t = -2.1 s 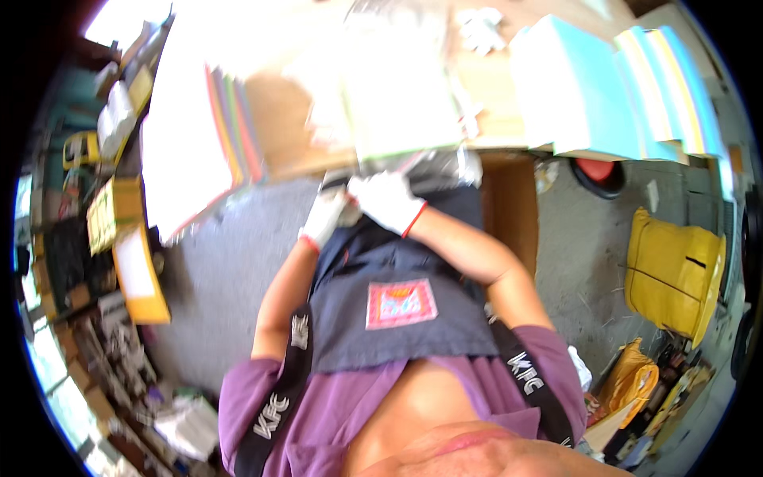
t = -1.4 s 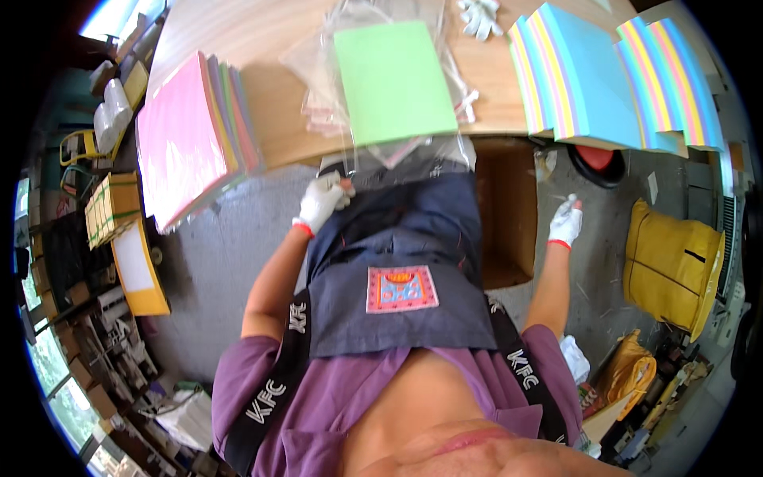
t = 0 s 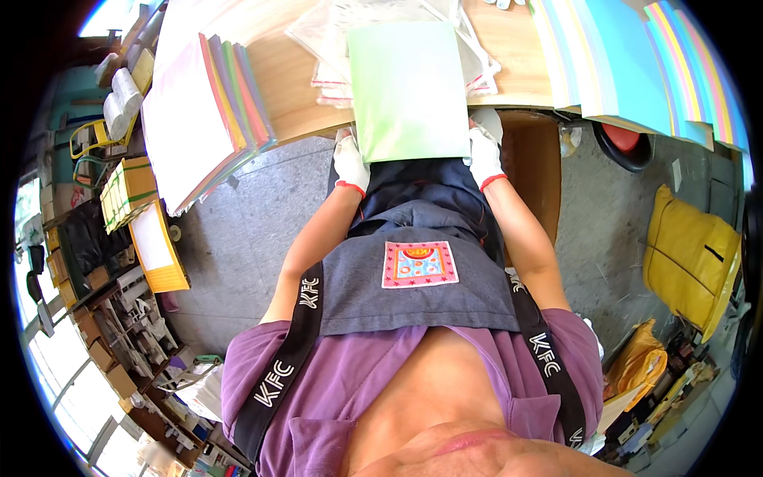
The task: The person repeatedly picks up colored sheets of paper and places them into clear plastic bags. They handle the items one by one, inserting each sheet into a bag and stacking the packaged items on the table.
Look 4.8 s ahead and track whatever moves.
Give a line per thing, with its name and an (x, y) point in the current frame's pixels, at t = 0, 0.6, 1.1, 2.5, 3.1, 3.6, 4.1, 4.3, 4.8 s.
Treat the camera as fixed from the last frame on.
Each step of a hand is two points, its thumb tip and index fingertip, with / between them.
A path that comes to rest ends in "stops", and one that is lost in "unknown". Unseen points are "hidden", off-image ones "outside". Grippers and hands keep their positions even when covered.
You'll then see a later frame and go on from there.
green paper stack in clear bag: (409, 92) (309, 82) (187, 104) (181, 109) stops
blue paper stack: (622, 64) (622, 64) (622, 64) (627, 56) (623, 57) (619, 54) (615, 48) stops
left hand: (343, 131)/(355, 127) (258, 147)/(261, 148) (192, 145)/(173, 132) (368, 180)/(368, 153) (368, 180)/(366, 153) (367, 182)/(368, 154) (365, 181)/(366, 156) (366, 181)/(367, 156) (371, 178)/(371, 151)
right hand: (470, 119)/(462, 126) (403, 104)/(398, 89) (225, 110)/(250, 98) (625, 109)/(637, 104) (620, 110)/(641, 102) stops

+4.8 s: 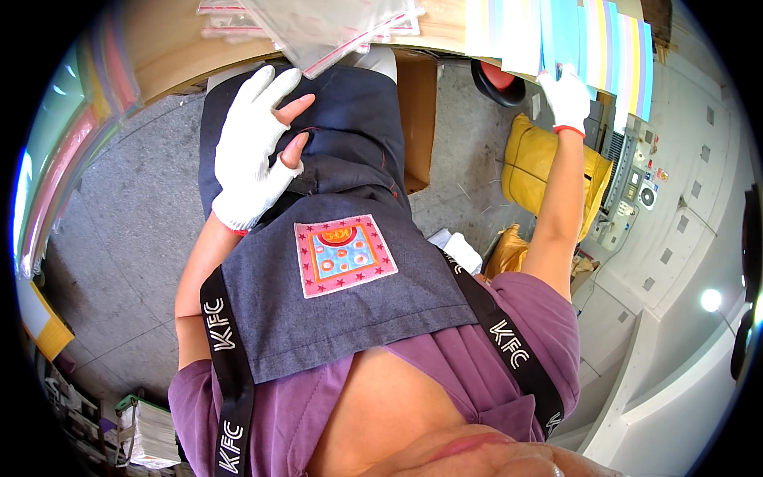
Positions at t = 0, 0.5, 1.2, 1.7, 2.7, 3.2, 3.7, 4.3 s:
blue paper stack: (564, 31) (583, 46) (619, 70) (587, 51) (405, 95) (377, 78) (386, 32) (375, 23)
clear plastic bag: (320, 20) (320, 20) (320, 20) (320, 20) outside outside outside outside
left hand: (298, 132)/(301, 96) (349, 132)/(361, 99) (538, 42)/(552, 44) (478, 85)/(505, 48) (220, 8)/outside outside (204, 1)/outside (283, 20)/(247, 8)
right hand: (543, 71)/(563, 68) (544, 75)/(558, 71) (566, 76)/(578, 78) (581, 76)/(567, 65) (448, 96)/(414, 73) (438, 91)/(407, 72) (429, 62)/(411, 52) (417, 68)/(402, 55)

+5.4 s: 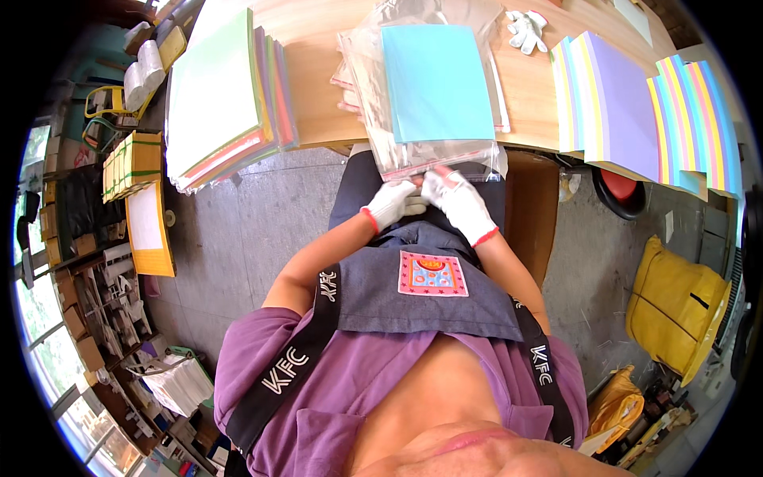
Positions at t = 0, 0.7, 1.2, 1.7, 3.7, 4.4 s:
blue paper stack: (436, 83) (433, 84) (436, 84) (439, 92) (348, 92) (222, 127)
clear plastic bag: (434, 95) (430, 99) (434, 100) (440, 106) (347, 92) (222, 127)
left hand: (415, 183)/(425, 182) (379, 170)/(374, 165) (371, 173)/(377, 180) (375, 193)/(385, 159) (289, 145)/(286, 142) (179, 153)/(155, 146)
right hand: (445, 177)/(436, 170) (414, 164)/(412, 146) (386, 181)/(387, 176) (540, 258)/(543, 257) (436, 116)/(428, 107) (361, 97)/(357, 97)

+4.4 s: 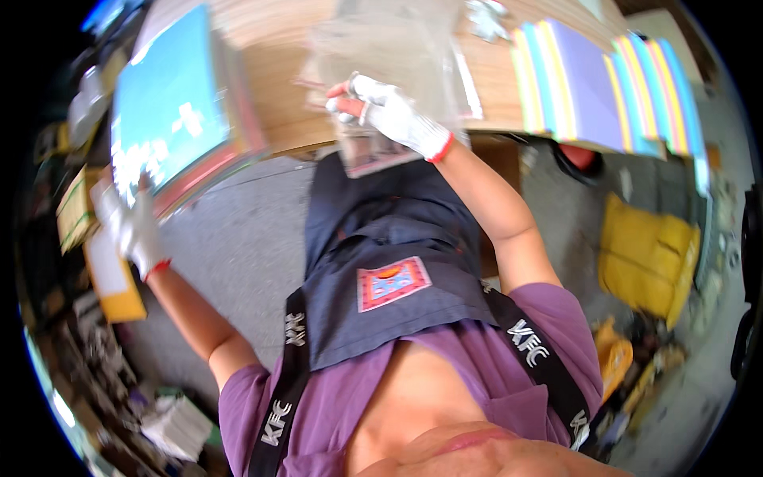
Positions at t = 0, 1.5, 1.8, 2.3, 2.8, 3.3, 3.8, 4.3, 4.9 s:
purple paper stack: (587, 83) (599, 95) (598, 92) (599, 92) (598, 95) (598, 94) (594, 75) (589, 85) (605, 82)
clear plastic bag: (387, 78) (387, 78) (387, 78) (387, 78) (387, 78) (387, 78) (387, 78) (387, 78) (409, 53)
left hand: (139, 179)/(111, 174) (384, 119)/(377, 92) (381, 130)/(372, 104) (382, 132)/(371, 110) (381, 132)/(372, 109) (382, 117)/(374, 92) (586, 119)/(578, 125) (589, 108)/(591, 114) (371, 119)/(371, 97)
right hand: (344, 98)/(336, 98) (584, 143)/(598, 133) (584, 143)/(598, 133) (583, 144)/(599, 132) (577, 144)/(598, 137) (601, 137)/(602, 115) (598, 135)/(600, 115) (585, 157)/(591, 144) (623, 126)/(619, 118)

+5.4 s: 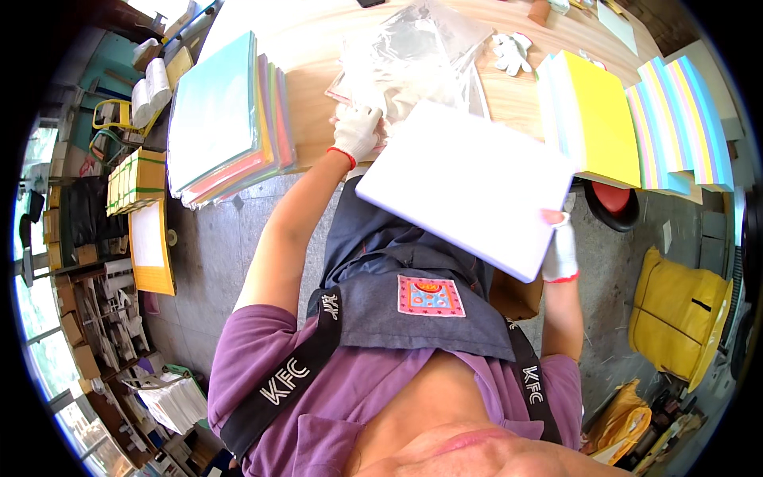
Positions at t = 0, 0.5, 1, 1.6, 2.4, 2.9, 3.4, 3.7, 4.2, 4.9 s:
purple paper stack: (467, 185) (459, 160) (454, 144) (439, 150) (439, 126) (435, 107) (425, 106) (427, 107) (423, 113) (421, 111)
clear plastic bag: (405, 66) (396, 67) (365, 84) (390, 100) (438, 131) (434, 121) (425, 120) stops
left hand: (374, 128)/(376, 117) (364, 125)/(368, 117) (393, 133)/(377, 118) (401, 172)/(406, 168) (411, 208)/(416, 209) (389, 190)/(390, 198) (367, 193)/(373, 197) (363, 194)/(370, 194) (365, 197)/(366, 204) (372, 191)/(386, 181)
right hand: (545, 211)/(529, 196) (504, 198)/(493, 189) (495, 187)/(485, 175) (464, 204)/(461, 194) (444, 181)/(439, 177) (428, 167)/(419, 149) (400, 180)/(397, 168) (378, 194)/(380, 191) (590, 216)/(586, 219) (467, 184)/(459, 175)

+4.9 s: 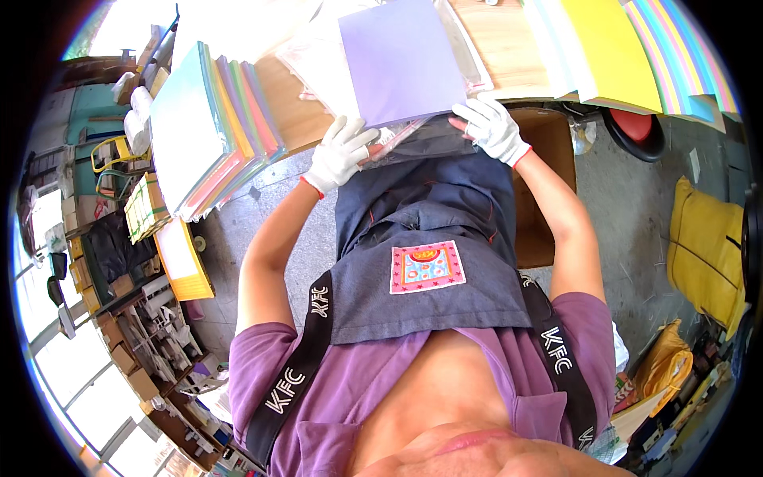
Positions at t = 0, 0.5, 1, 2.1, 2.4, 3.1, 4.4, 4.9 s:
purple paper stack: (402, 62) (409, 102) (409, 98) (191, 123) (185, 132) stops
clear plastic bag: (405, 74) (409, 102) (409, 98) (191, 123) (185, 132) stops
left hand: (366, 157)/(377, 143) (357, 156)/(365, 164) (349, 141)/(355, 139) (163, 203)/(161, 193) (245, 227)/(241, 219) (361, 165)/(365, 155) (357, 171)/(362, 160) (356, 171)/(361, 158)
right hand: (470, 129)/(458, 121) (472, 134)/(476, 138) (474, 111)/(465, 123) (221, 121)/(249, 106) (439, 79)/(442, 72) (600, 90)/(622, 83) (609, 92)/(621, 78) (613, 89)/(625, 79)

